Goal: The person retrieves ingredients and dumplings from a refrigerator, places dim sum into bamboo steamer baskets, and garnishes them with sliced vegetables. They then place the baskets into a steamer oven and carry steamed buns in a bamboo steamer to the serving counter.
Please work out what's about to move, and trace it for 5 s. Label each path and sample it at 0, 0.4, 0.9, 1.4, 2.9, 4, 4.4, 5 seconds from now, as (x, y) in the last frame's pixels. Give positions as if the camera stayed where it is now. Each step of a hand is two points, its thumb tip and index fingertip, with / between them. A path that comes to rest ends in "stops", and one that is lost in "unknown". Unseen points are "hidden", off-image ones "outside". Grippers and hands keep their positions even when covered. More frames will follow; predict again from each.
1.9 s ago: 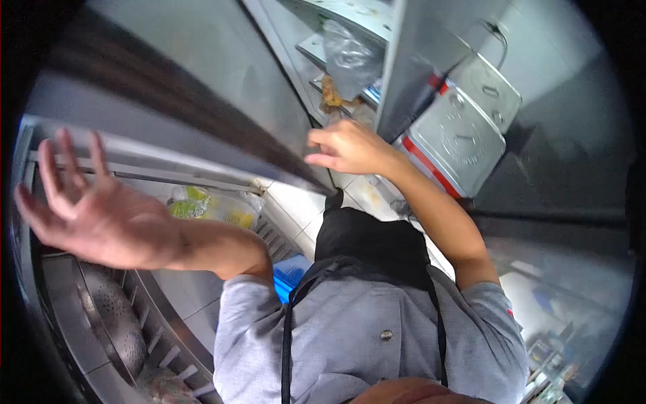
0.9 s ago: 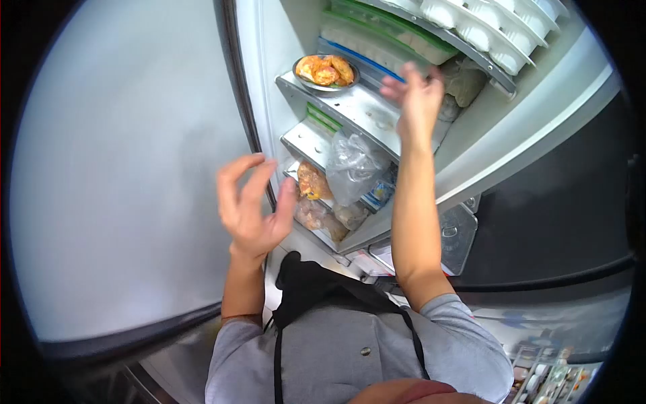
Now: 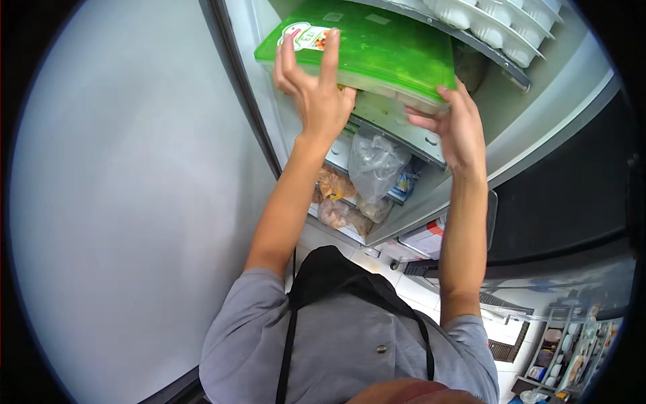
green plastic lid with stickers: (363, 45) (353, 45) (327, 28) (353, 23) (393, 47) (398, 59) (403, 60) (422, 55)
clear plastic container of meat dumplings: (368, 86) (360, 81) (336, 54) (344, 64) (342, 81) (341, 89) stops
left hand: (351, 76)/(337, 36) (348, 82)/(352, 51) (367, 71)/(372, 51) (362, 90)/(352, 31) (348, 92)/(341, 38) (347, 100)/(351, 49) (358, 92)/(348, 51) (354, 99)/(343, 55)
right hand: (449, 85)/(439, 71) (419, 92)/(415, 75) (415, 59)/(396, 30) (428, 85)/(434, 85) (367, 87)/(391, 93) (379, 101)/(381, 99) (378, 101)/(381, 103) (375, 88)/(376, 92)

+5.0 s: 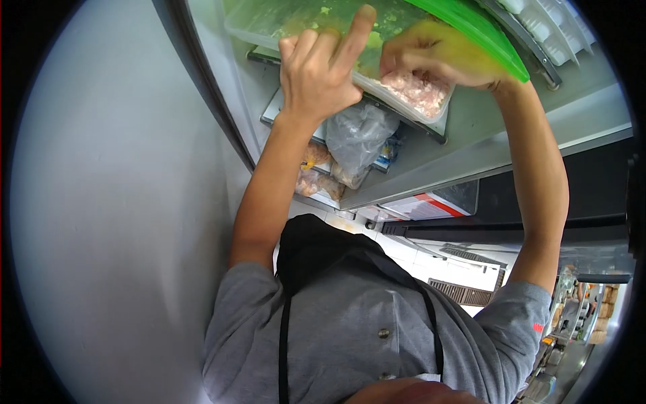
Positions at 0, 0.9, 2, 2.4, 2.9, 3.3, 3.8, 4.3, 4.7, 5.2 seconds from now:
green plastic lid with stickers: (459, 25) (397, 159) (480, 187) (468, 172) (485, 197) (485, 197) (485, 197) (485, 197) hidden hidden
clear plastic container of meat dumplings: (343, 50) (386, 161) (460, 203) (452, 202) (465, 201) (465, 201) hidden hidden hidden hidden
green plastic lid: hidden (420, 8) (420, 8) (420, 8) (420, 8) outside outside outside hidden hidden
clear plastic container of white dumplings: hidden (374, 10) (374, 10) (374, 10) (374, 10) (391, 14) outside (385, 11) (380, 7) (380, 7)
left hand: (355, 64)/(363, 6) (269, 180)/(257, 164) (472, 226)/(467, 205) (445, 220)/(444, 207) (388, 60)/(384, 48) outside outside outside outside outside
right hand: (399, 56)/(393, 59) (450, 192)/(438, 160) (484, 230)/(474, 220) (475, 232)/(461, 223) (401, 176)/(395, 165) (390, 116)/(383, 106) (434, 50)/(431, 42) (436, 7)/(439, 2) (450, 5)/outside outside

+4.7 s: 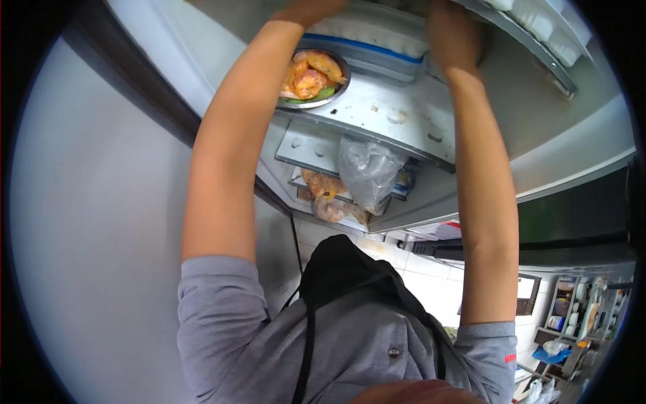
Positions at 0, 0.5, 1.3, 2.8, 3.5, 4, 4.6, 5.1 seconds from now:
green plastic lid with stickers: hidden hidden hidden (506, 226) (544, 294) (551, 311) (579, 283) (598, 290)
clear plastic container of meat dumplings: hidden hidden hidden (493, 220) (543, 295) (552, 313) (579, 284) (598, 291)
white dumpling: hidden hidden hidden (528, 322) (563, 321) (574, 321) (582, 329) (593, 323)
white dumpling: hidden hidden hidden hidden hidden (572, 324) (581, 332) (592, 326)
left hand: outside outside outside (492, 214)/(484, 205) (542, 286)/(539, 282) (555, 301)/(552, 299) (580, 285)/(578, 279) (599, 292)/(600, 287)
right hand: (439, 11)/(443, 4) outside outside (525, 324)/(526, 319) (556, 320)/(554, 319) (576, 319)/(574, 318) (583, 330)/(582, 329) (594, 326)/(593, 324)

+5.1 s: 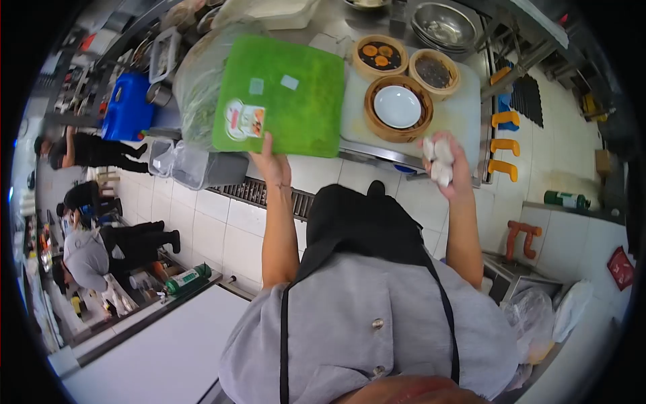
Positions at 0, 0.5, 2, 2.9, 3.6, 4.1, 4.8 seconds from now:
green plastic lid with stickers: (281, 98) (282, 79) stops
clear plastic container of meat dumplings: (281, 103) (281, 83) (281, 83) (281, 83) (281, 83) (281, 83) (287, 83)
white dumpling: (429, 148) (396, 85) (370, 48) stops
white dumpling: (443, 151) (407, 82) (387, 40) (386, 46) stops
white dumpling: (441, 173) (406, 97) hidden (406, 31) (381, 52) (378, 48) hidden
left hand: (268, 135)/(253, 124) (313, 86)/(306, 69) (366, 38)/(361, 31) (365, 45)/(361, 26) (375, 62)/(375, 56) (376, 55)/(372, 51) (238, 93)/(222, 92)
right hand: (453, 139)/(435, 142) (416, 67)/(394, 78) (387, 42)/(381, 33) (408, 33)/(401, 36) (391, 65)/(384, 57) (387, 54)/(390, 52) (326, 45)/(328, 32)

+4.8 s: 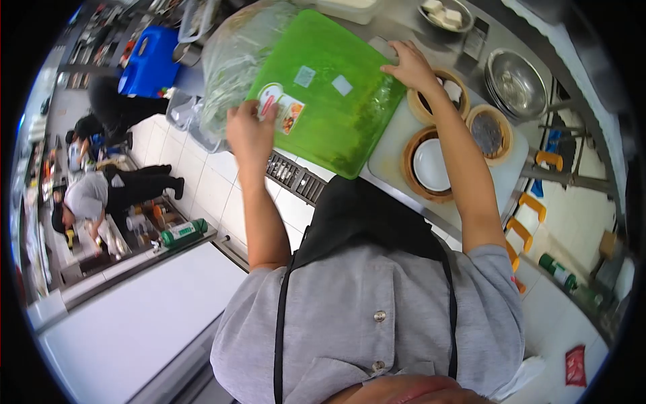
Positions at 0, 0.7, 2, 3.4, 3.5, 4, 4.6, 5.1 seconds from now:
green plastic lid with stickers: (328, 93) (319, 94) (304, 36) hidden hidden hidden hidden (257, 39)
clear plastic container of meat dumplings: (328, 98) (320, 100) (233, 157) (289, 173) (291, 174) (303, 171) (310, 176) (285, 157)
clump of pink meat dumplings: hidden hidden (320, 195) (320, 195) (320, 195) (330, 202) (343, 211) (340, 168)
left hand: (269, 109)/(250, 102) (286, 151)/(271, 140) (185, 207)/(190, 189) (231, 214)/(237, 200) (232, 212)/(238, 199) (240, 209)/(244, 194) (245, 206)/(249, 191) (234, 205)/(236, 189)
right hand: (385, 66)/(391, 50) (372, 70)/(370, 52) (297, 4)/outside (301, 238)/(287, 215) (303, 235)/(288, 212) (324, 230)/(310, 206) (356, 221)/(347, 198) (351, 164)/(348, 138)

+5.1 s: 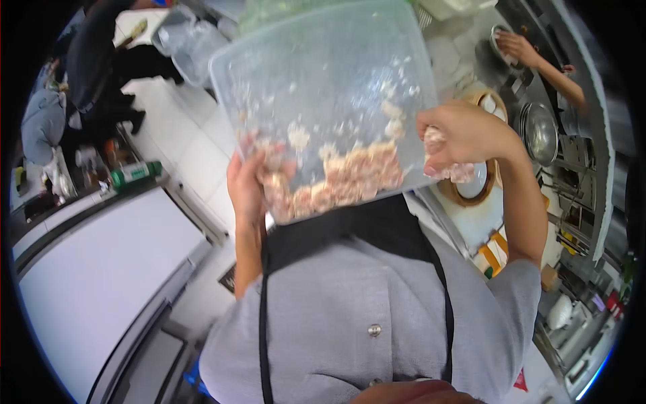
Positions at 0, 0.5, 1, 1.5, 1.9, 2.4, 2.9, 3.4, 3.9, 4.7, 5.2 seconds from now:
refrigerator door: (152, 377) (152, 377) (152, 377) (152, 377) (152, 377) (152, 377) (152, 377) (152, 377) (152, 377) (97, 366) (81, 347)
green plastic lid with stickers: (293, 8) (293, 8) (293, 8) outside (200, 101) (165, 289) (140, 327) (113, 332) (90, 350) (59, 326) hidden
clear plastic container of meat dumplings: (325, 111) (216, 121) (204, 97) (199, 115) (190, 191) (161, 293) (140, 326) (113, 332) (91, 351) (61, 325) hidden
clump of pink meat dumplings: (444, 157) (532, 184) (519, 155) hidden hidden hidden hidden hidden hidden hidden hidden
left hand: (258, 153)/(258, 132) (172, 186)/(172, 169) (159, 169)/(159, 154) (163, 181)/(170, 168) (178, 204)/(188, 192) (198, 334)/(190, 313) (167, 345)/(168, 334) (134, 345)/(132, 336) (105, 365)/(105, 364) (108, 366)/(113, 372) (90, 355)/(89, 357)
right hand: (439, 153)/(438, 125) (538, 170)/(535, 166) (527, 128)/(532, 130) outside (246, 26)/(240, 32) (132, 250)/(132, 250) (121, 302)/(127, 301) (101, 320)/(103, 318) (83, 339)/(84, 338) (63, 326)/(61, 322) (107, 313)/(107, 305)

